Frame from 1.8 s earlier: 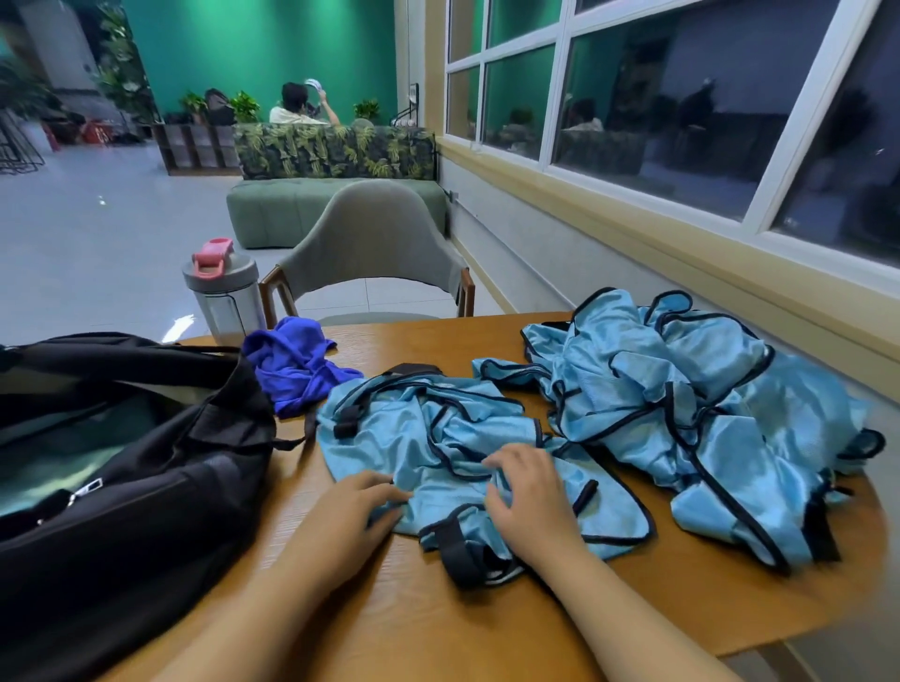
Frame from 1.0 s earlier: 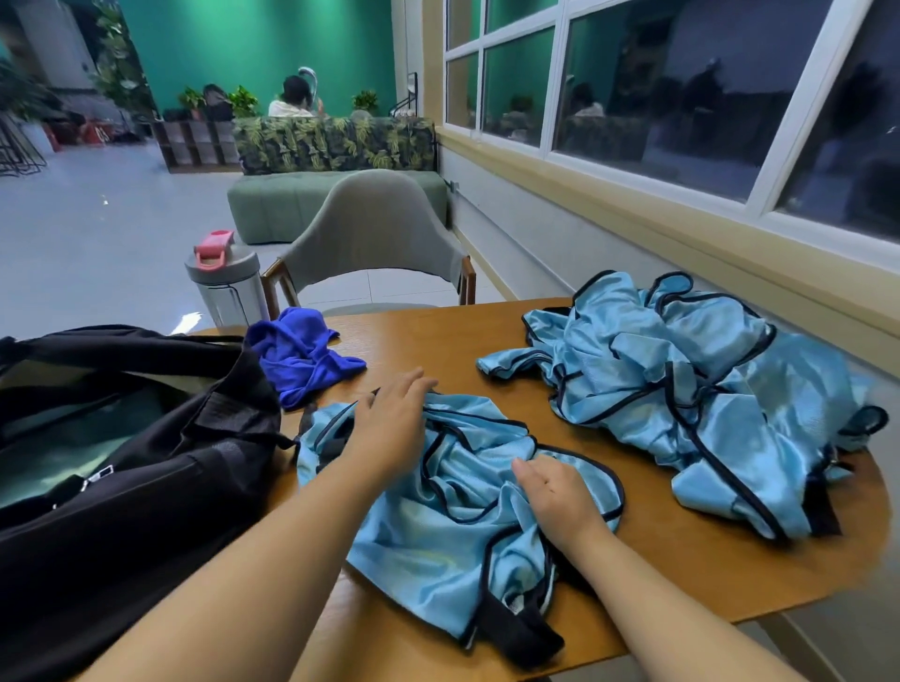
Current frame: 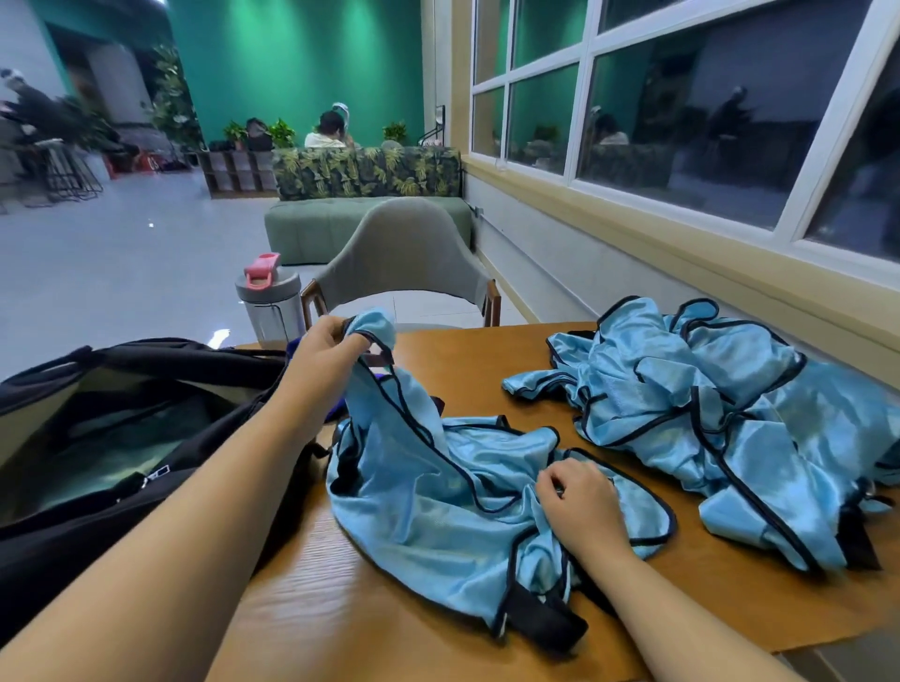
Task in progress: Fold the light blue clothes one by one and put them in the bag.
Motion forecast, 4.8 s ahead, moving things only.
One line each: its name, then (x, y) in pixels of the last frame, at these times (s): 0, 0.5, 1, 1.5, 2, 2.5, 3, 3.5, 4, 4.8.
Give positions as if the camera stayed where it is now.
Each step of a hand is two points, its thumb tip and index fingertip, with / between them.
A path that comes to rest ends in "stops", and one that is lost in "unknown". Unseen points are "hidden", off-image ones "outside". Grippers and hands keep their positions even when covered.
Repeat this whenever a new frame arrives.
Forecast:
light blue vest with black trim: (457, 499) (454, 508) (452, 512) (448, 517) (453, 519) (450, 519) (449, 502) (405, 509) (415, 496) (458, 503)
left hand: (367, 334)/(369, 329) (327, 366)/(296, 329) (293, 382)/(315, 375) (257, 382)/(264, 341) (306, 406)/(313, 364) (287, 411)/(298, 377) (285, 375)/(300, 349) (333, 365)/(282, 312) (360, 351)/(363, 331) (412, 382)/(431, 379)
right hand: (542, 471)/(548, 497) (516, 493)/(535, 477) (536, 375)/(527, 407) (528, 440)/(543, 431) (555, 429)/(543, 433) (568, 473)/(548, 476) (492, 338)/(517, 341) (362, 433)/(347, 392) (382, 355)/(367, 360) (469, 334)/(464, 350)

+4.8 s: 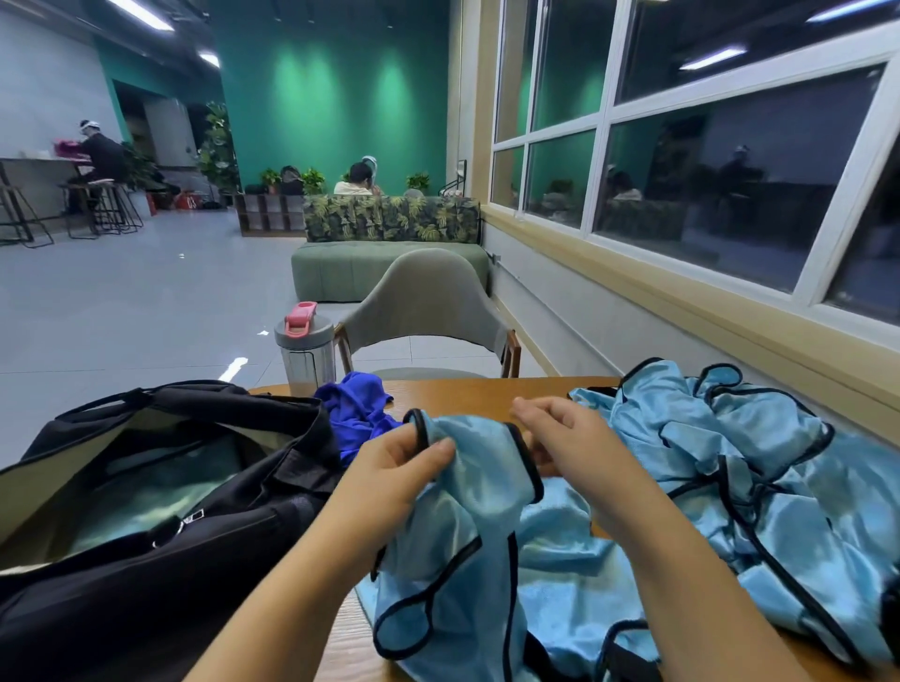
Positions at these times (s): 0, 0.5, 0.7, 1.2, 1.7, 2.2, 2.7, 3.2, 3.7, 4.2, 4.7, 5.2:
light blue vest with black trim: (492, 570) (487, 565) (489, 566) (492, 576) (486, 574) (499, 473) (497, 536) (474, 539) (461, 545) (456, 540) (468, 528) (473, 549)
left hand: (451, 445)/(469, 442) (446, 451)/(446, 433) (445, 444)/(427, 403) (443, 443)/(456, 430) (389, 477)/(393, 467) (380, 324)/(417, 249) (453, 422)/(486, 418) (442, 431)/(442, 428) (436, 433)/(428, 439) (432, 429)/(416, 441) (425, 438)/(425, 465) (437, 461)/(440, 465)
right hand: (505, 400)/(499, 414) (514, 447)/(494, 394) (506, 422)/(504, 398) (496, 442)/(511, 446) (544, 374)/(541, 397) (549, 235)/(548, 264) (463, 381)/(480, 396) (465, 408)/(460, 421) (445, 413)/(422, 418) (437, 427)/(425, 419) (493, 415)/(477, 414) (521, 434)/(482, 435)

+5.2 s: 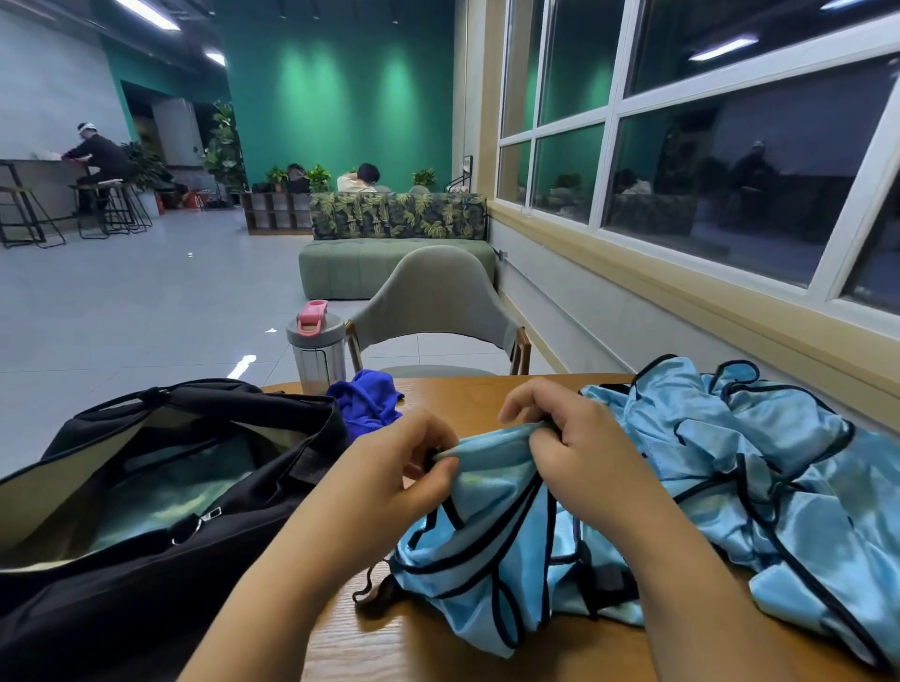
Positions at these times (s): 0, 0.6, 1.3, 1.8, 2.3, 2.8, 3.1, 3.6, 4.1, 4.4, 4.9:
light blue vest with black trim: (492, 548) (502, 548) (534, 543) (532, 546) (528, 531) (537, 494) (572, 406) (562, 360) (537, 358) (504, 369) (524, 369)
left hand: (455, 460)/(458, 464) (466, 439)/(465, 444) (521, 449)/(512, 435) (528, 452)/(511, 444) (533, 428)/(534, 421) (545, 341)/(558, 387) (503, 306)/(553, 308) (573, 175)/(568, 109) (529, 268)/(514, 281) (496, 303)/(465, 342) (496, 326)/(505, 314)
right hand: (539, 433)/(501, 434) (503, 433)/(492, 440) (535, 428)/(510, 420) (513, 426)/(496, 427) (539, 393)/(531, 395) (563, 268)/(555, 279) (588, 98)/(575, 104) (569, 35)/(554, 30) (612, 76)/(599, 72) (595, 129)/(585, 136) (596, 130)/(577, 148)

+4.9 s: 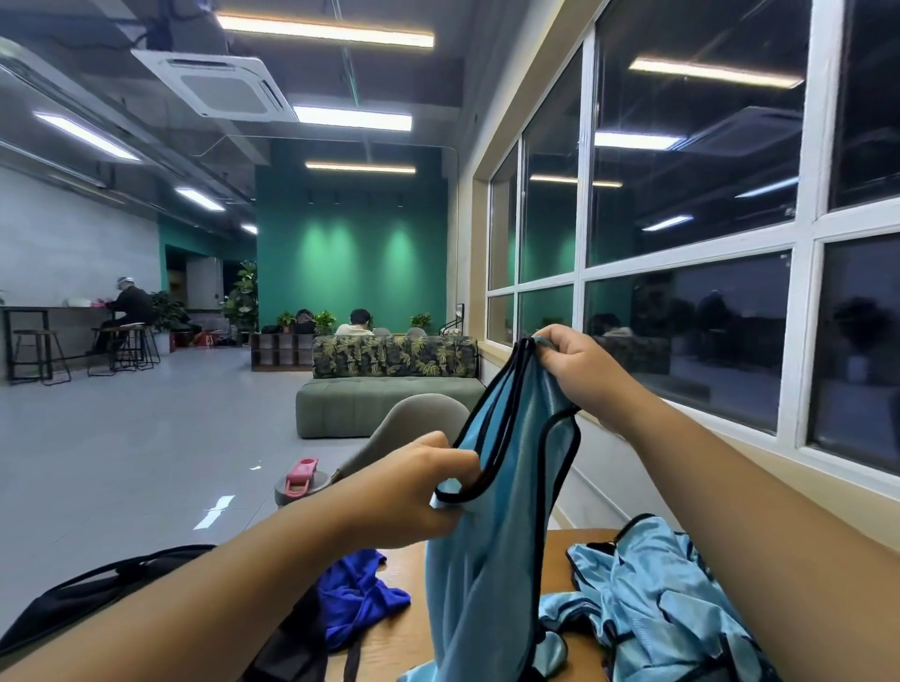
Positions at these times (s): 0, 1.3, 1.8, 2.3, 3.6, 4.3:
light blue vest with black trim: (485, 548) (409, 427) (482, 474) (452, 676) (470, 662) outside
left hand: (460, 507)/(464, 500) (369, 245)/(367, 244) (417, 205)/(410, 185) (384, 553)/(401, 536) (399, 612)/(438, 611) (415, 628)/(438, 622)
right hand: (533, 344)/(521, 355) (601, 129)/(564, 121) outside/(622, 23) (521, 414)/(541, 427) (505, 517)/(520, 524) (490, 536)/(495, 537)

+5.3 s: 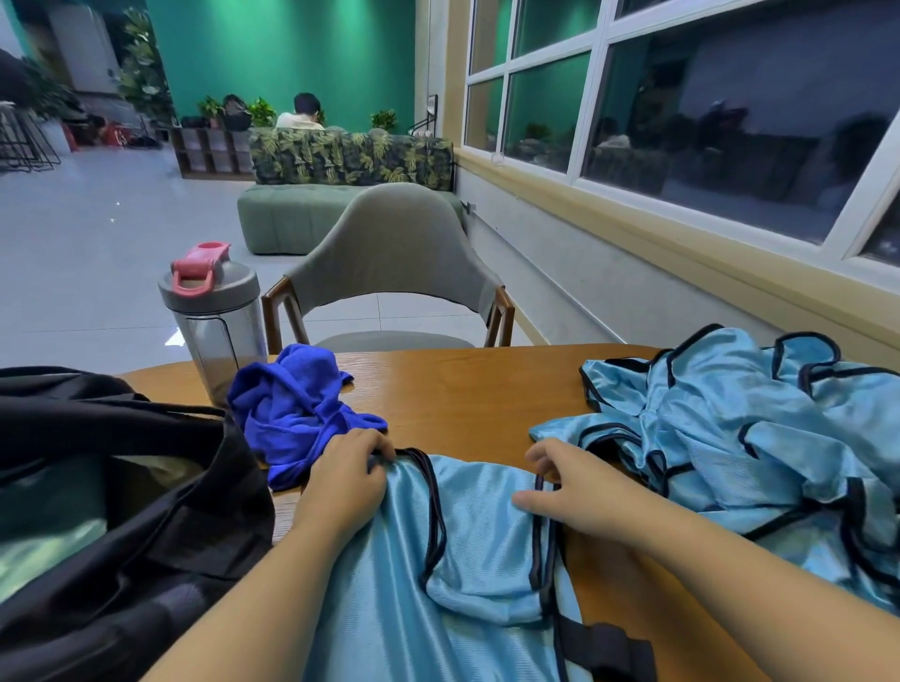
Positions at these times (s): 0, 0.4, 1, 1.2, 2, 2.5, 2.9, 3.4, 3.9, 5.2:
light blue vest with black trim: (450, 584) (452, 585) (468, 558) (468, 558) (488, 558) (483, 543) (499, 547) (507, 610) outside outside
left hand: (371, 460)/(395, 458) (352, 458)/(383, 461) (384, 451)/(379, 427) (381, 447)/(390, 436) (581, 565)/(583, 496) (569, 546)/(568, 472) (538, 496)/(541, 450) (429, 477)/(433, 460) outside/(489, 637) (484, 565)/(468, 508)
right hand: (506, 494)/(515, 456) (504, 497)/(508, 483) (508, 430)/(526, 403) (506, 430)/(522, 409) (500, 436)/(515, 423) (481, 400)/(490, 380) (486, 395)/(500, 386) (512, 446)/(523, 438) (579, 625)/(542, 586) (528, 518)/(529, 485)

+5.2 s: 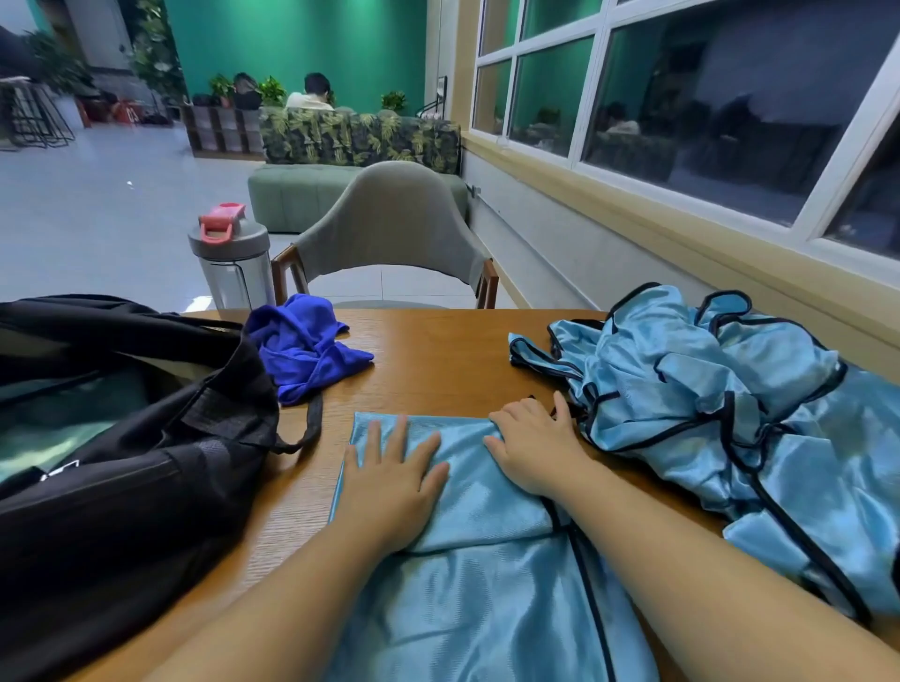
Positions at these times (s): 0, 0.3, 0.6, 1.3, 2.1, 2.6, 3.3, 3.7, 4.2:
light blue vest with black trim: (475, 551) (456, 560) (452, 563) (403, 615) (417, 528) (417, 532) (414, 529) (419, 528) (418, 574)
left hand: (444, 459)/(436, 422) (420, 440)/(369, 386) (434, 425)/(414, 416) (397, 360)/(383, 357) (342, 347)/(334, 348) (318, 530)/(330, 508) (346, 490)/(338, 454) (365, 472)/(384, 437) (391, 508)/(386, 485)
right hand: (483, 430)/(489, 411) (489, 453)/(499, 440) (491, 448)/(507, 434) (549, 493)/(578, 477) (505, 408)/(522, 396) (523, 521)/(509, 494) (447, 479)/(437, 436) (442, 480)/(455, 439) (405, 514)/(421, 425)

